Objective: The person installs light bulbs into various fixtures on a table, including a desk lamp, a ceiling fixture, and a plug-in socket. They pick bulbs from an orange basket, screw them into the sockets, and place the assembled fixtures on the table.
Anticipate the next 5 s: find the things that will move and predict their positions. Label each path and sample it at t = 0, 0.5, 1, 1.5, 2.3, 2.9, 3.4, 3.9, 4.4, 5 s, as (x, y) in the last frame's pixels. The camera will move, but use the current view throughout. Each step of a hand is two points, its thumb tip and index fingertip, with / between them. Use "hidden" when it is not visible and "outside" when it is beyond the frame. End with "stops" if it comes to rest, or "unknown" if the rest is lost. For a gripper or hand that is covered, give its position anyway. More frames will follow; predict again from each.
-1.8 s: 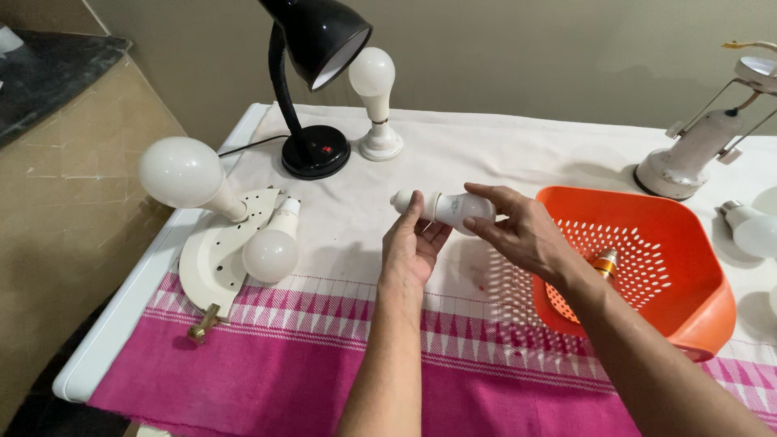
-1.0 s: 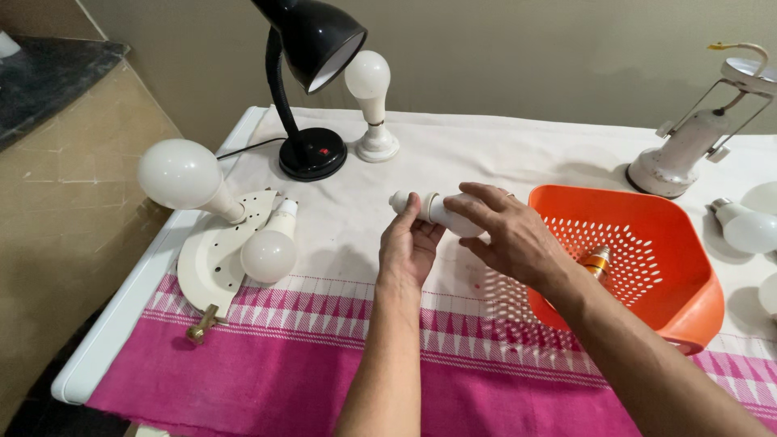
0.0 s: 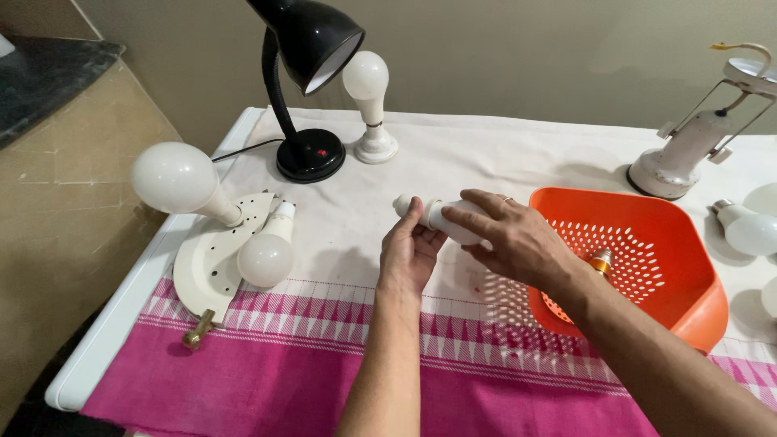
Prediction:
small white bulb: (459, 222) (445, 223) (353, 224) (322, 223) (320, 230) stops
white plug-in socket: (416, 210) (403, 205) (339, 195) (313, 196) (317, 203) stops
white spotlight fixture with black rim: (693, 143) (693, 143) (693, 143) (693, 143) (693, 143) (666, 153) (637, 45) (414, 240) (428, 229) (463, 201)
gold candle bulb: (600, 263) (600, 263) (600, 263) (600, 263) (600, 263) (600, 263) (600, 263) hidden hidden (579, 276)
left hand: (412, 201)/(425, 204) (397, 197)/(410, 198) (314, 256)/(316, 256) (328, 260)/(325, 260) (627, 154)/(605, 166) (610, 185)/(592, 189) (544, 156)/(486, 115) (409, 237)/(425, 254) (387, 205)/(443, 200) (413, 185)/(462, 182)
right hand: (464, 246)/(445, 206) (439, 252)/(438, 201) (347, 243)/(365, 210) (318, 248)/(333, 209) (686, 142)/(719, 100) (709, 104)/(731, 104) outside (414, 137)/(422, 124) (455, 221)/(443, 187) (583, 258)/(598, 250)

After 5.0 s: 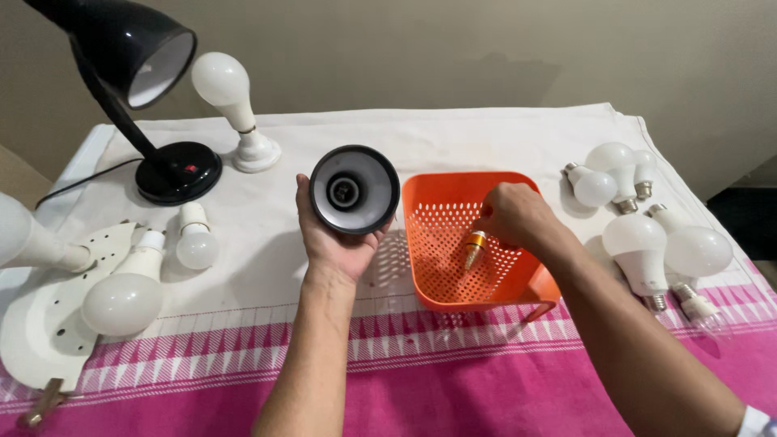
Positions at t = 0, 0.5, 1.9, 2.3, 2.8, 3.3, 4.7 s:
white spotlight fixture with black rim: (353, 191) (350, 184) (331, 181) (323, 179) (334, 180) (335, 182) (335, 189)
gold candle bulb: (475, 245) hidden hidden (313, 186) (327, 188) (330, 191) hidden
left hand: (294, 180)/(349, 171) (288, 175)/(346, 164) (279, 164)/(336, 160) (270, 167)/(331, 157) (285, 160)/(342, 155) (287, 161)/(343, 160) (292, 155)/(347, 165)
right hand: (477, 227)/(489, 218) (447, 232)/(455, 211) (345, 198)/(332, 191) (337, 194)/(318, 184) (341, 199)/(329, 187) (348, 193)/(342, 182) (351, 199)/(332, 181)

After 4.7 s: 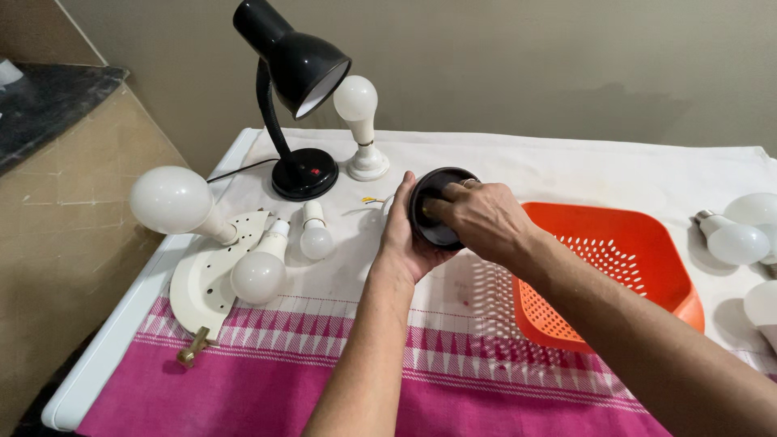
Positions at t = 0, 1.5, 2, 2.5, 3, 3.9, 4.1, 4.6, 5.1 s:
white spotlight fixture with black rim: (435, 208) (432, 210) (433, 210) (430, 211) (416, 202) (412, 225) (391, 219) (362, 233) (362, 228)
gold candle bulb: hidden (425, 210) (426, 211) (426, 211) (419, 215) (405, 221) hidden hidden hidden
left hand: (403, 173)/(449, 187) (399, 175)/(445, 189) (404, 175)/(437, 192) (410, 178)/(436, 193) (425, 182)/(404, 189) (392, 186)/(419, 204) (390, 228)/(373, 201) (356, 246)/(339, 216) (362, 249)/(349, 221)
right hand: (449, 218)/(433, 200) (448, 218)/(430, 203) (442, 217)/(434, 199) (448, 221)/(432, 203) (438, 219)/(443, 213) (433, 188)/(419, 196) (409, 205)/(410, 207) (365, 246)/(382, 227) (389, 306)/(395, 275)

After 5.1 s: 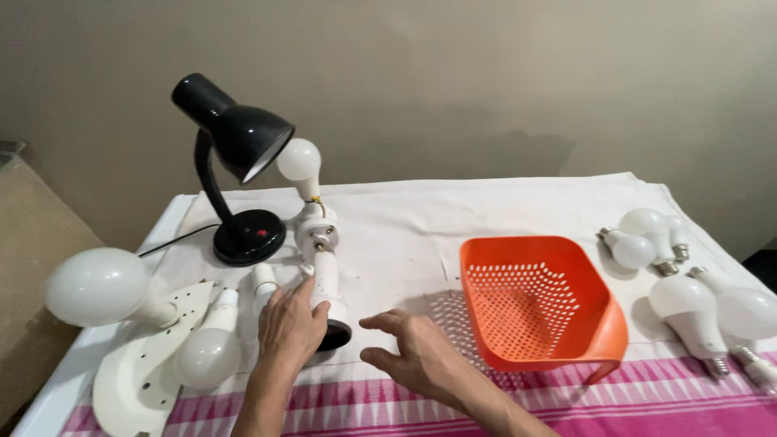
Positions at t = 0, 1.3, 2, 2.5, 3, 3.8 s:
white spotlight fixture with black rim: (324, 279) (363, 283) stops
orange plastic basket: (539, 302) (582, 283) (576, 280) (573, 282) stops
large white screw-base bulb: (688, 317) (555, 263) (542, 281) stops
small clear bulb with white collar: (759, 370) (759, 370) (720, 353) (644, 328) (570, 305) (570, 305)
short round white bulb: (629, 249) (629, 249) (629, 249) (629, 249) (599, 246) (563, 296)
small slim white bulb: (677, 235) (677, 235) (677, 235) (677, 235) (677, 235) (662, 232)
left hand: (328, 301)/(311, 275) (509, 293)/(494, 284) (509, 290)/(478, 276) (489, 302)/(479, 295) (479, 308)/(468, 308) (477, 308)/(464, 309)
right hand: (368, 357)/(368, 323) (579, 294)/(554, 245) (718, 360)/(717, 355) (575, 278)/(577, 283) (604, 266)/(610, 230) (661, 237)/(687, 214)

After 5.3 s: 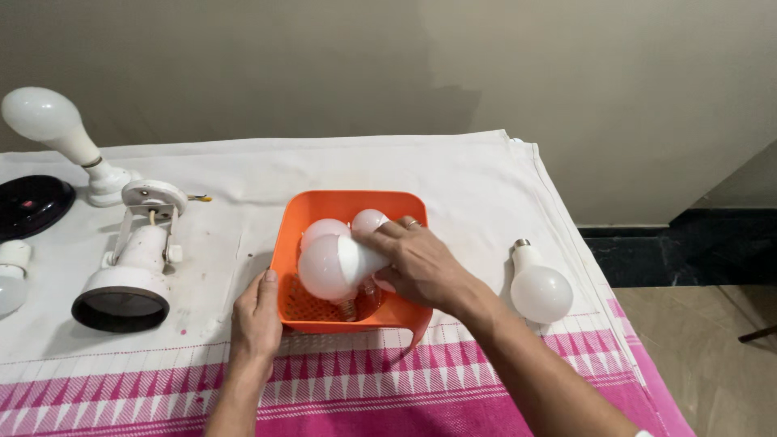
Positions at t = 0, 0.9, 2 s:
orange plastic basket: (352, 262) (494, 249) (485, 283)
large white screw-base bulb: (325, 237) (457, 229) (436, 261)
short round white bulb: hidden (520, 275) (517, 292)
medium white bulb: (341, 263) (467, 271) (455, 283)
large white bayonet bulb: (538, 286) (494, 217) (482, 251)
left hand: (267, 272)/(283, 271) (419, 249)/(426, 243) (307, 429)/(282, 374)
right hand: (381, 278)/(359, 223) (489, 259)/(483, 199) (402, 416)/(416, 366)

